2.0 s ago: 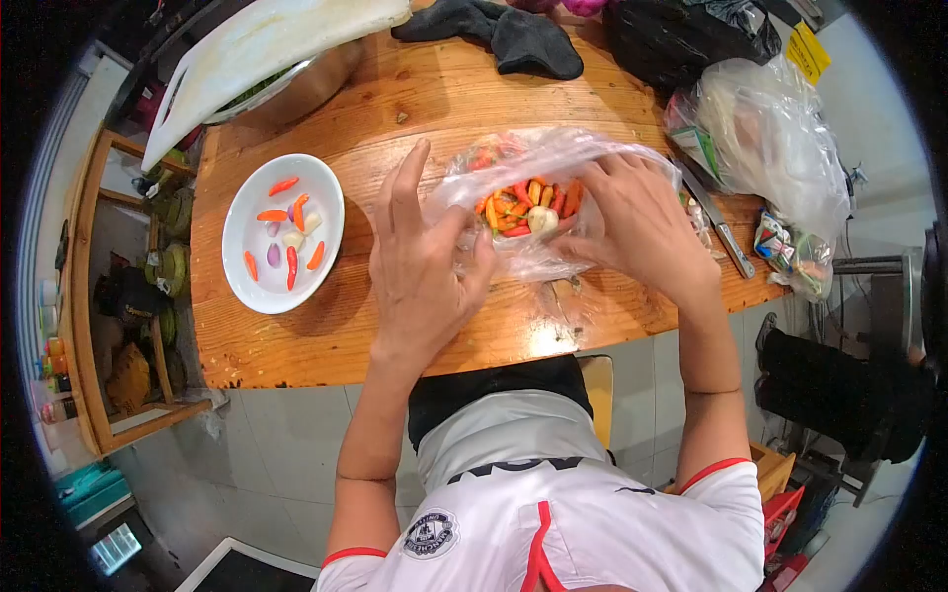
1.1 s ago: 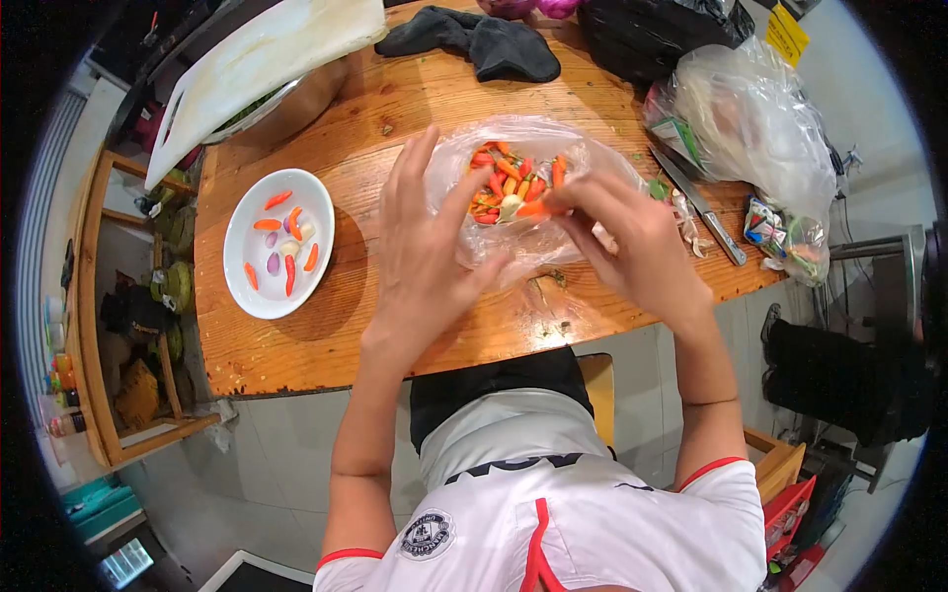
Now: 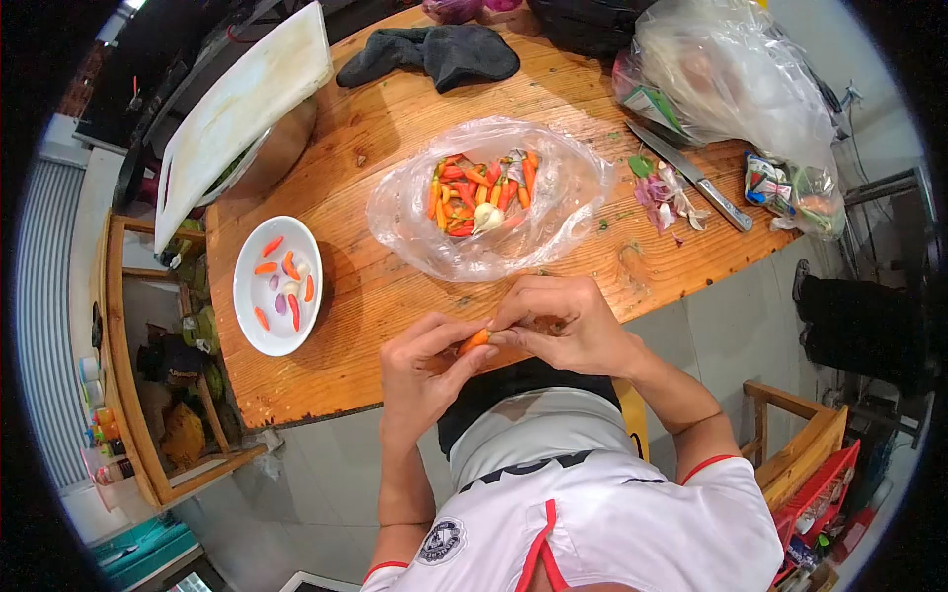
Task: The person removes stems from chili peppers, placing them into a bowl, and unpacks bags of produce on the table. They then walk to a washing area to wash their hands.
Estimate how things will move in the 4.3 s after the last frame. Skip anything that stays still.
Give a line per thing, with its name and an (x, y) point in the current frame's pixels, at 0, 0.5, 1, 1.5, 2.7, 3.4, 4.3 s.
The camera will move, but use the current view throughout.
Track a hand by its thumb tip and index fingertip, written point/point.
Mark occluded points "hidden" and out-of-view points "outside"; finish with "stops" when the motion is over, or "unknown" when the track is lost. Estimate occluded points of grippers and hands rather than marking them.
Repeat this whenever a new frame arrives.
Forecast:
orange chili pepper: (474, 342) (478, 386) (270, 308) (265, 289) stops
small red-orange chili pepper: hidden hidden hidden hidden (505, 351) (494, 371) (497, 342)
left hand: (492, 353)/(484, 323) (489, 396)/(485, 372) (278, 302)/(253, 289) (245, 384)/(272, 403) (515, 365)/(507, 345) (510, 382)/(499, 367) (505, 352)/(489, 337)
right hand: (504, 341)/(502, 327) (511, 390)/(507, 381) (630, 218)/(627, 193) (530, 182)/(542, 167) (519, 353)/(511, 344) (516, 375)/(514, 369) (526, 346)/(528, 332)

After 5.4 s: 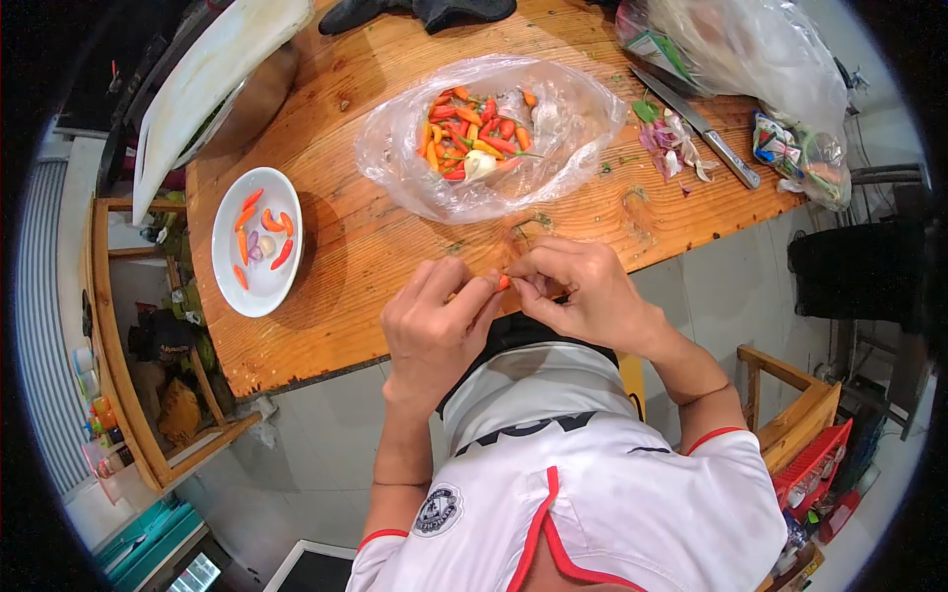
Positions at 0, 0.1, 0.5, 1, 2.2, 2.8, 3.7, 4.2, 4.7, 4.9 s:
small red-orange chili pepper: (504, 281) (503, 283) hidden hidden (268, 209) stops
long red-orange chili pepper: hidden hidden (502, 290) (241, 267) (284, 252) stops
small red chili pepper: hidden hidden hidden hidden (474, 208) (487, 264) (460, 300) (262, 273) stops
plump orange chili pepper: hidden hidden hidden hidden hidden hidden hidden hidden (487, 209) (492, 253)
left hand: (495, 290)/(489, 287) (497, 292)/(488, 287) (499, 298)/(488, 281) (250, 252)/(232, 258) (466, 232)/(439, 170) (483, 285)/(474, 261) (438, 312)/(439, 296) (244, 264)/(235, 267) (480, 247)/(471, 211) (492, 268)/(488, 239)
right hand: (526, 287)/(521, 276) (526, 286)/(520, 274) (532, 289)/(528, 286) (662, 160)/(667, 151) (508, 210)/(502, 188) (508, 272)/(513, 253) (517, 304)/(504, 293) (504, 176)/(507, 162) (503, 223)/(496, 200) (513, 272)/(513, 248)

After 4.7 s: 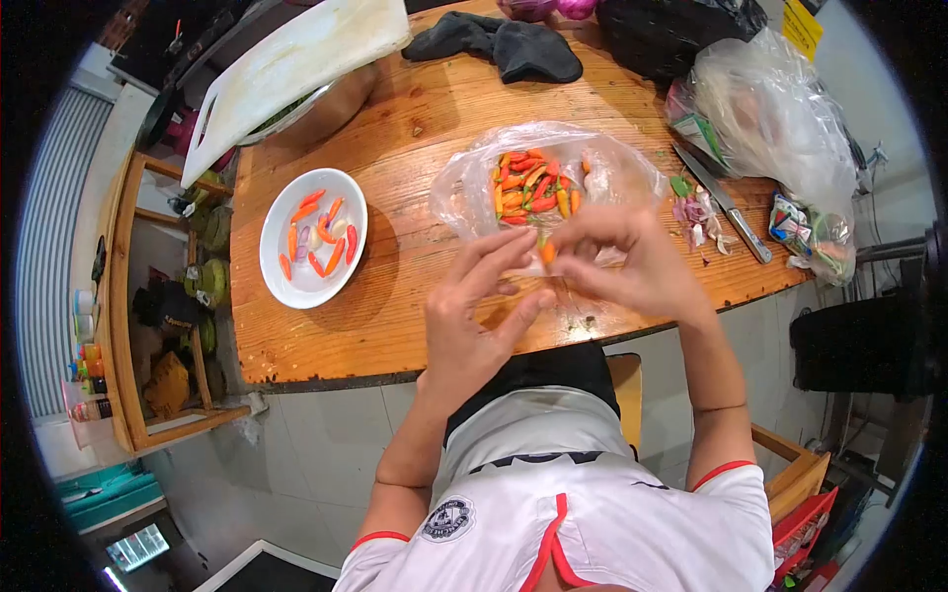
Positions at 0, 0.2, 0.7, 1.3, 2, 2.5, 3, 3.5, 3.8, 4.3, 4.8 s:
plump orange chili pepper: (548, 253) (546, 291) (547, 306) (547, 323) (546, 339) (565, 288) (568, 289) (571, 299) (561, 309) (561, 295) (565, 298)
red-orange chili pepper: hidden hidden hidden hidden hidden hidden (535, 294) (532, 305) (533, 305) (533, 307) (549, 317)
left hand: (540, 283)/(538, 252) (543, 304)/(546, 278) (554, 346)/(546, 333) (548, 336)/(539, 326) (536, 331)/(525, 330) (557, 297)/(553, 286) (563, 288)/(558, 282) (564, 296)/(561, 294) (547, 293)/(549, 303) (558, 307)/(551, 295) (569, 306)/(554, 301)
right hand: (560, 267)/(557, 246) (563, 309)/(564, 289) (567, 345)/(579, 334) (558, 325)/(580, 322) (558, 342)/(578, 333) (585, 283)/(583, 289) (592, 301)/(583, 282) (594, 305)/(579, 289) (588, 314)/(568, 314) (581, 304)/(572, 285) (582, 298)/(577, 283)

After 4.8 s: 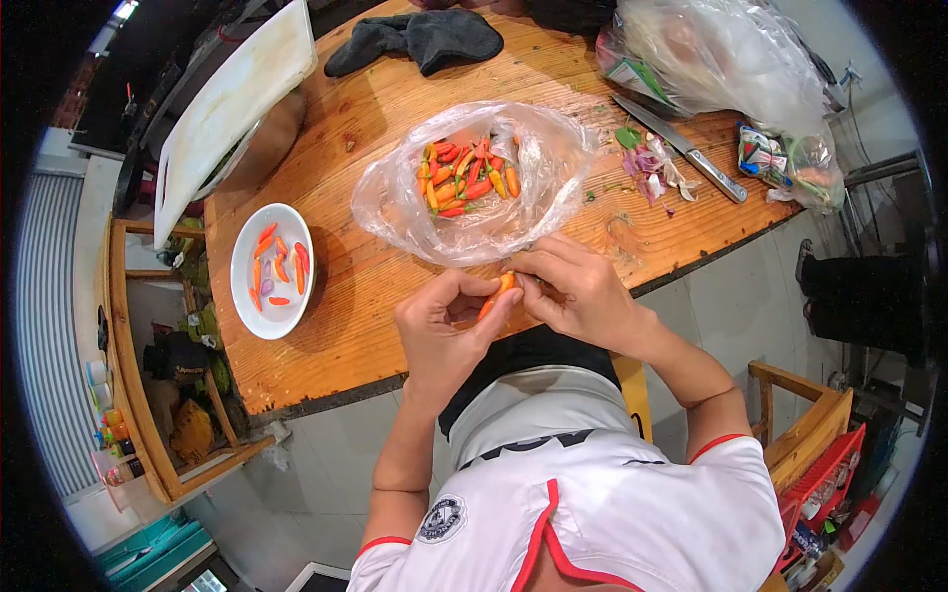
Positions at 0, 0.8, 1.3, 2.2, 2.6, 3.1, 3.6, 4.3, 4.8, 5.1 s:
plump orange chili pepper: (507, 283) (502, 291) (504, 325) (339, 307) (284, 300) stops
red-orange chili pepper: (489, 306) hidden hidden hidden (263, 246) stops
short orange chili pepper: hidden hidden hidden hidden hidden hidden (480, 259) (491, 335) (483, 350) (487, 313)
left hand: (511, 291)/(496, 288) (490, 280)/(491, 282) (492, 305)/(495, 314) (275, 274)/(265, 253) (416, 218)/(395, 171) (406, 222)/(391, 169) (444, 279)/(435, 249) (477, 354)/(475, 336) (479, 374)/(477, 352) (470, 328)/(480, 308)
right hand: (524, 280)/(514, 266) (529, 291)/(519, 277) (531, 304)/(526, 294) (483, 191)/(458, 175) (456, 197)/(432, 158) (473, 203)/(465, 176) (492, 269)/(476, 246) (501, 348)/(509, 333) (506, 358)/(509, 353) (497, 310)/(496, 321)

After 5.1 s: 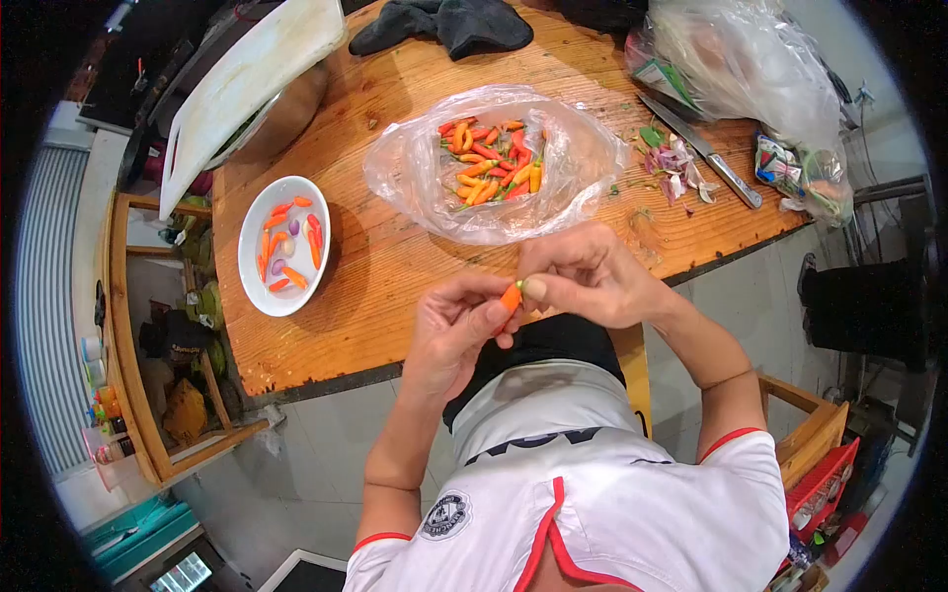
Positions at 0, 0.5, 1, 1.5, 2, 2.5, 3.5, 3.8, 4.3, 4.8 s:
short orange chili pepper: (511, 297) (299, 270) (304, 201) stops
small orange chili pepper: hidden hidden hidden hidden hidden (543, 189) (494, 276) (521, 229) hidden hidden
left hand: (500, 310)/(509, 290) (302, 273)/(294, 254) (375, 225)/(367, 195) (401, 197)/(383, 129) (404, 200)/(391, 137) (418, 241)/(400, 212) (500, 290)/(494, 274) (478, 285)/(452, 254) (436, 240)/(405, 205) (435, 247)/(407, 215)
right hand: (530, 292)/(526, 304) (661, 181)/(646, 157) (540, 181)/(525, 162) (484, 138)/(476, 106) (489, 178)/(475, 161) (543, 210)/(525, 180) (509, 277)/(506, 259) (550, 234)/(553, 215) (486, 199)/(476, 172) (512, 190)/(511, 175)

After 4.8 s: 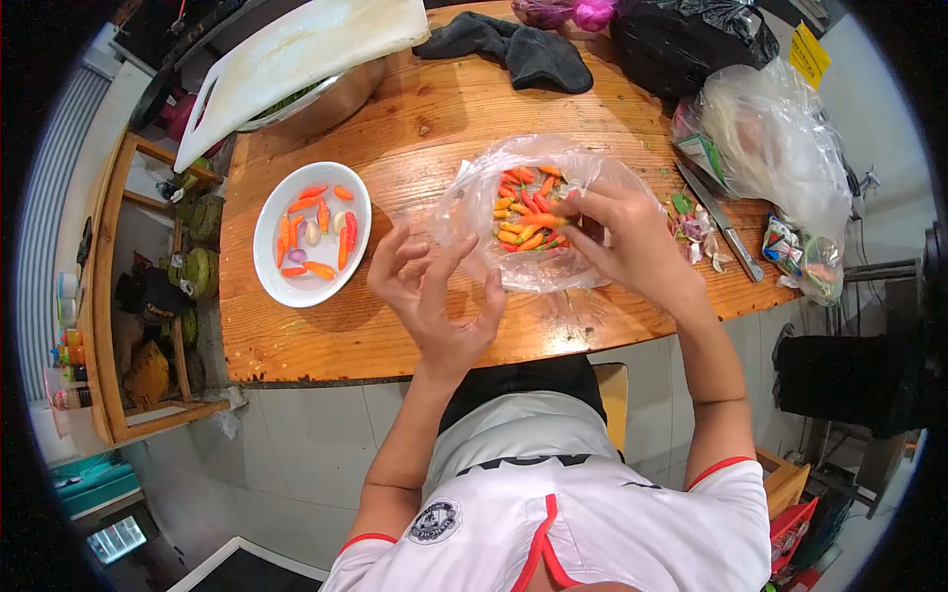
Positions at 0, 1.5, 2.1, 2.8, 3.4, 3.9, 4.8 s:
yellow-orange chili pepper: (545, 221) (330, 228) (316, 232) stops
orange chili pepper: hidden hidden hidden hidden (551, 310) (544, 342) (511, 353)
left hand: (485, 272)/(473, 237) (322, 245)/(322, 226) (468, 247)/(483, 178) (465, 240)/(476, 152) (550, 322)/(548, 297) (543, 355)/(551, 337) (512, 372)/(509, 355)
right hand: (569, 234)/(571, 220) (664, 264)/(668, 242) (558, 202)/(535, 166) (533, 198)/(534, 185) (570, 328)/(572, 235) (562, 351)/(562, 335) (555, 345)/(554, 343)

